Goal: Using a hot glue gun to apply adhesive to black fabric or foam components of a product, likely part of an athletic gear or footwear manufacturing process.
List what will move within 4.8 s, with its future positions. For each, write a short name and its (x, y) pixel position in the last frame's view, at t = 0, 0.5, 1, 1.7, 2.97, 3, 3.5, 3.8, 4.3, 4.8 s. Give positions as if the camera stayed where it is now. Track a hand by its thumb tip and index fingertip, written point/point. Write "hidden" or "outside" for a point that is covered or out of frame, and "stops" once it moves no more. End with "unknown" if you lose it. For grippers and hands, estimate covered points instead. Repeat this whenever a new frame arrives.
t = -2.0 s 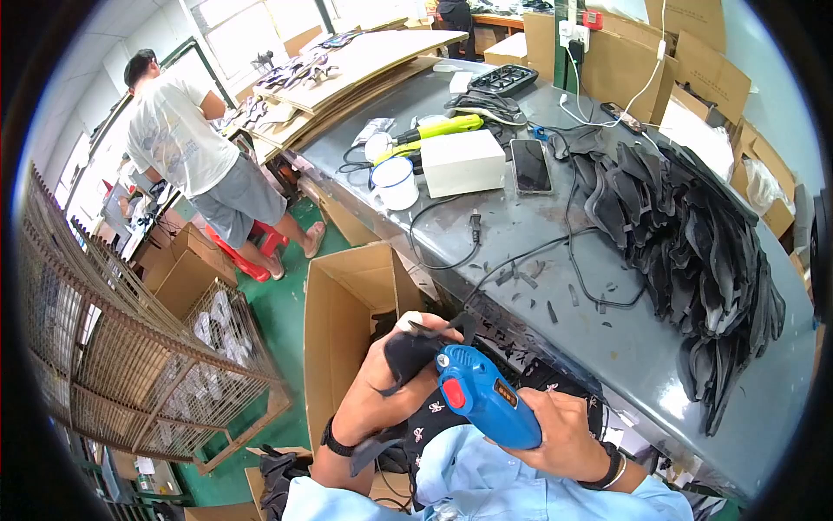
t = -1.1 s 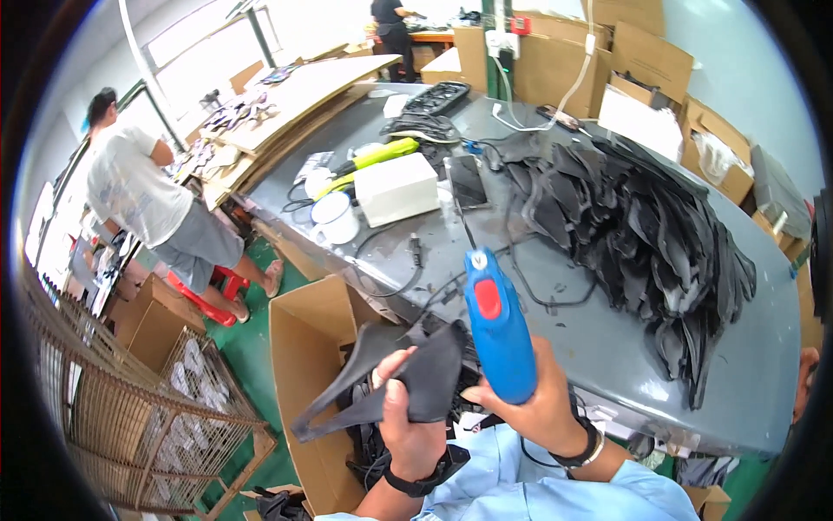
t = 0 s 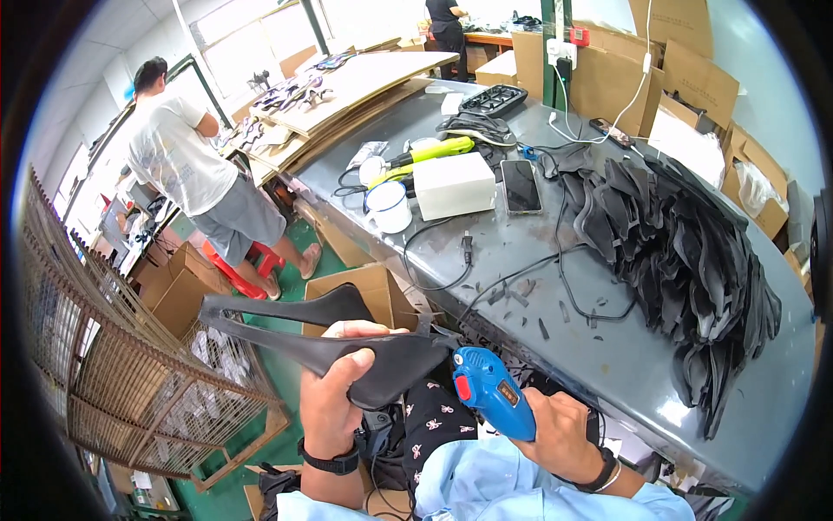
blue electric cutter with red button: (493, 392) (503, 390) (546, 359) (566, 364) (665, 331) (666, 332) (718, 356) (710, 340) (606, 335) (487, 399)
black forked foam piece: (358, 349) (388, 331) (360, 384) hidden hidden hidden hidden hidden hidden hidden
black forked foam piece: hidden hidden hidden hidden (596, 352) (596, 352) (633, 351) (623, 375) (503, 331) (439, 327)
black forked foam piece: hidden hidden hidden hidden (577, 266) (577, 266) (577, 194) (556, 237) stops
bunch of black foam pieces: hidden hidden hidden (618, 216) (605, 269) (582, 271) stops
left hand: (365, 356)/(378, 328) (411, 349)/(408, 335) (358, 392)/(362, 393) (596, 202)/(586, 215) (594, 322)/(583, 310) (593, 300)/(581, 284) (546, 223)/(538, 205) (607, 291)/(599, 266) (476, 339)/(474, 312) (418, 376)/(393, 343)
right hand: (509, 429)/(522, 393) (508, 430)/(531, 394) (522, 404)/(557, 367) (547, 401)/(582, 369) (629, 358)/(654, 348) (626, 359)/(653, 349) (679, 375)/(700, 363) (670, 383)/(688, 356) (569, 392)/(595, 360) (479, 444)/(517, 403)

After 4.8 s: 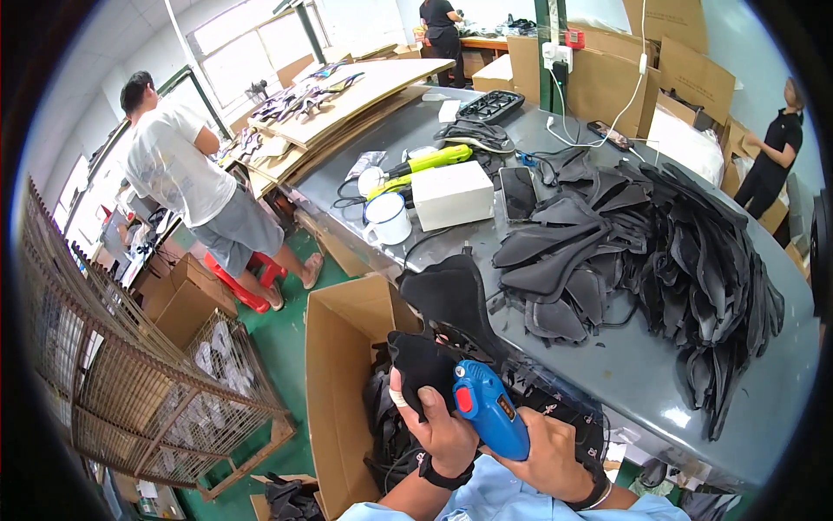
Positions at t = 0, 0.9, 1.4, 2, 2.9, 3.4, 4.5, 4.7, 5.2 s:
blue electric cutter with red button: (489, 409) (543, 323) (556, 318) (570, 313) (484, 402) (488, 401) (488, 406) stops
black forked foam piece: (440, 339) (482, 403) (455, 403) (433, 410) (368, 401) (353, 379) (332, 336) (357, 321) (398, 362)
left hand: (419, 389)/(394, 356) (471, 400)/(473, 379) (465, 408)/(490, 361) (469, 393)/(486, 360) (372, 383)/(394, 335) (414, 355)/(404, 328) (437, 370)/(441, 348) (437, 377)/(444, 348) (477, 378)/(479, 356)
right hand: (481, 453)/(519, 412) (512, 397)/(546, 345) (527, 391)/(553, 347) (527, 375)/(571, 333) (479, 449)/(514, 404) (491, 443)/(518, 404) (505, 446)/(517, 405) (501, 450)/(513, 409) (486, 465)/(506, 409)

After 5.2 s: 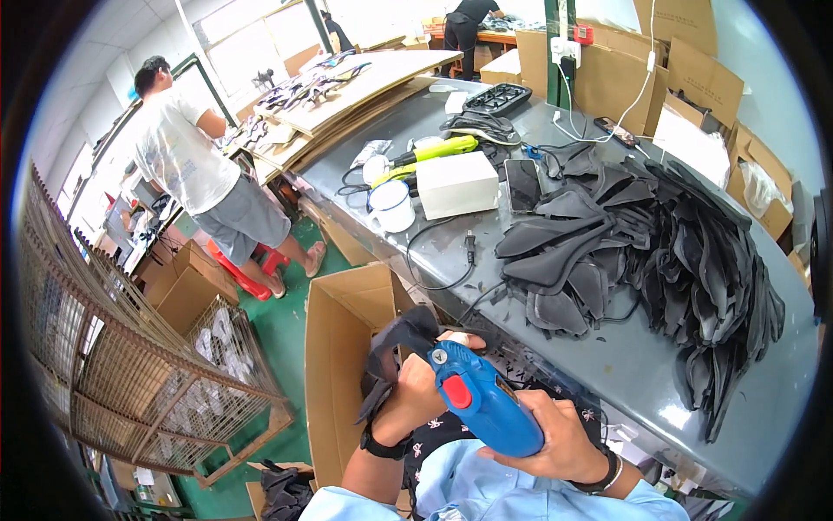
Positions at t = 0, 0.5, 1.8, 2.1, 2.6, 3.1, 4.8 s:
blue electric cutter with red button: (484, 397) (482, 392) (483, 409) (476, 416) (474, 411) (481, 401) (500, 353)
black forked foam piece: (397, 349) (401, 353) (301, 388) (305, 383) (347, 372) (381, 370) (446, 421)
left hand: (476, 367)/(478, 345) (422, 363)/(466, 327) (404, 379)/(416, 357) (413, 392)/(426, 373) (420, 399)/(434, 363) (365, 349)/(352, 320) (486, 431)/(494, 379)
right hand: (483, 455)/(504, 399) (486, 438)/(506, 391) (507, 444)/(513, 405) (504, 451)/(506, 413) (490, 450)/(502, 412) (488, 443)/(508, 405) (489, 418)/(516, 363)

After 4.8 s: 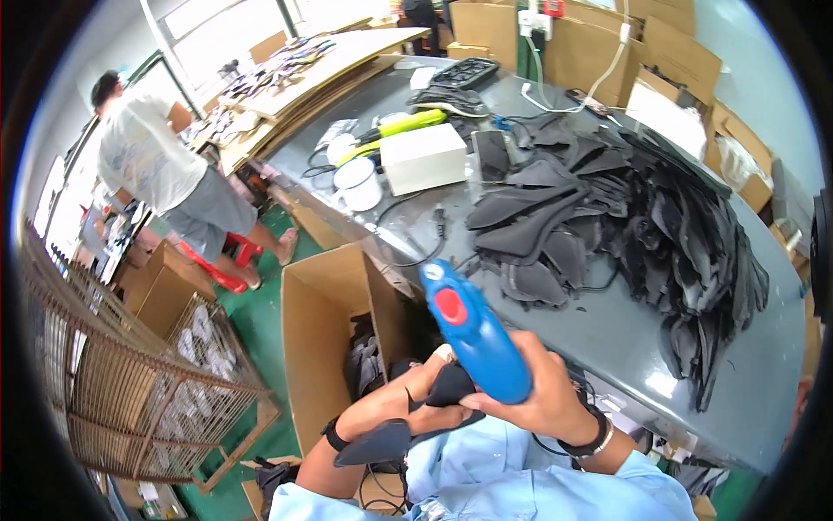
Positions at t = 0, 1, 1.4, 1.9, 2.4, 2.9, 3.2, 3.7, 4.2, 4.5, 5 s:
blue electric cutter with red button: (474, 331) (473, 361) (474, 369) (470, 376) (527, 326) (510, 335) (531, 338) (623, 270) (595, 254) (608, 258) (555, 281)
black forked foam piece: (423, 406) (347, 342) (323, 321) (330, 320) (315, 348) hidden hidden hidden hidden hidden hidden
black forked foam piece: (521, 219) (521, 219) (521, 219) (521, 219) (521, 219) (521, 219) (518, 207) (565, 188) (517, 260) (535, 314) (485, 377)
left hand: (467, 414)/(469, 359) (355, 364)/(349, 329) (334, 348)/(341, 316) (383, 350)/(388, 327) (307, 349)/(315, 348) (415, 282)/(423, 284) (547, 223)/(538, 215) (575, 217)/(549, 206) (430, 266)/(469, 261) (451, 366)/(463, 363) (435, 355)/(436, 344)
right hand: (468, 401)/(491, 340) (472, 412)/(503, 364) (491, 408)/(503, 366) (488, 412)/(497, 375) (505, 378)/(537, 336) (498, 381)/(531, 340) (514, 383)/(553, 342) (589, 305)/(608, 292) (563, 300)/(588, 279) (573, 316)/(596, 287) (533, 348)/(557, 304)

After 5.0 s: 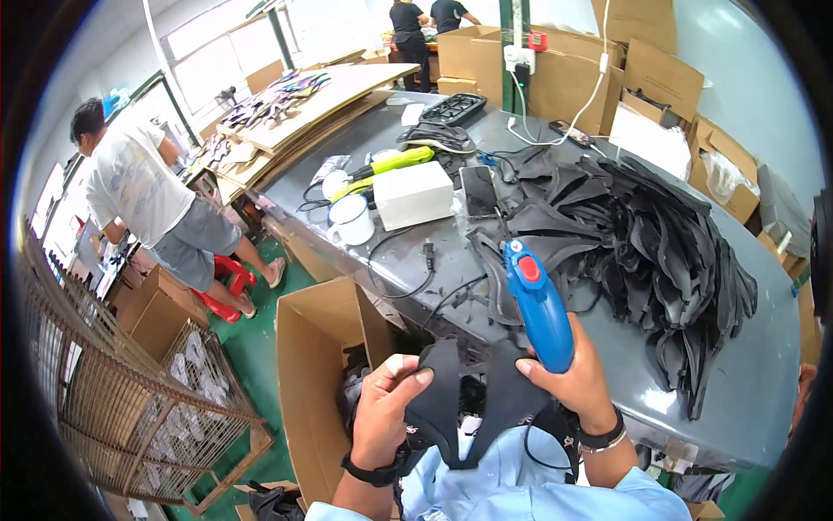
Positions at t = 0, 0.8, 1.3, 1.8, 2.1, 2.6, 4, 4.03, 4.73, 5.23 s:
blue electric cutter with red button: (538, 306) (449, 395) (483, 335) (506, 297) (472, 359) (453, 392) (455, 394) (456, 394) (451, 407) (449, 407)
black forked foam piece: (474, 395) (401, 330) (439, 383) (433, 400) (355, 383) (342, 395) (317, 386) (318, 385) (324, 339) (362, 371)
left hand: (428, 376)/(429, 366) (389, 375)/(363, 348) (427, 383)/(422, 355) (449, 414)/(467, 379) (354, 374)/(377, 327) (339, 386)/(349, 335) (381, 352)/(371, 326) (384, 353)/(374, 326) (403, 373)/(415, 348) (451, 383)/(442, 356)
right hand: (518, 368)/(541, 327) (457, 436)/(475, 396) (465, 400)/(497, 345) (483, 373)/(505, 315) (462, 413)/(496, 361) (455, 436)/(482, 390) (469, 436)/(481, 392) (469, 436)/(482, 392) (464, 447)/(479, 408) (453, 463)/(469, 406)

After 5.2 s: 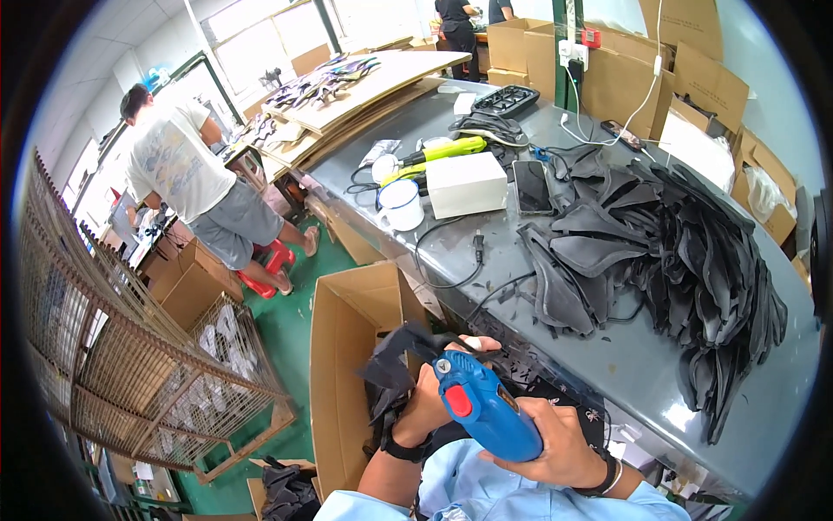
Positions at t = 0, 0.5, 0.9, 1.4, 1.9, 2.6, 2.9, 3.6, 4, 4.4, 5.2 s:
blue electric cutter with red button: (487, 405) (502, 379) (498, 391) (488, 398) (491, 409) (472, 424) (487, 409) (485, 405) (483, 403) (482, 406) (548, 320)
black forked foam piece: (401, 361) (407, 358) (380, 402) (377, 407) (315, 394) (333, 382) (360, 368) (393, 382) (390, 386) (395, 379) (456, 413)
left hand: (490, 380)/(484, 351) (488, 421)/(502, 369) (384, 352)/(382, 330) (411, 363)/(402, 339) (410, 380)/(420, 362) (443, 396)/(459, 371) (393, 367)/(381, 305) (391, 368)/(370, 341) (409, 371)/(386, 343) (426, 373)/(423, 347) (478, 407)/(502, 401)
right hand: (483, 462)/(508, 405) (500, 435)/(525, 380) (499, 440)/(522, 391) (495, 448)/(518, 399) (514, 445)/(521, 407) (502, 462)/(503, 421) (506, 446)/(512, 406) (488, 455)/(510, 408) (491, 448)/(509, 404) (499, 444)/(510, 405) (526, 391)/(544, 348)

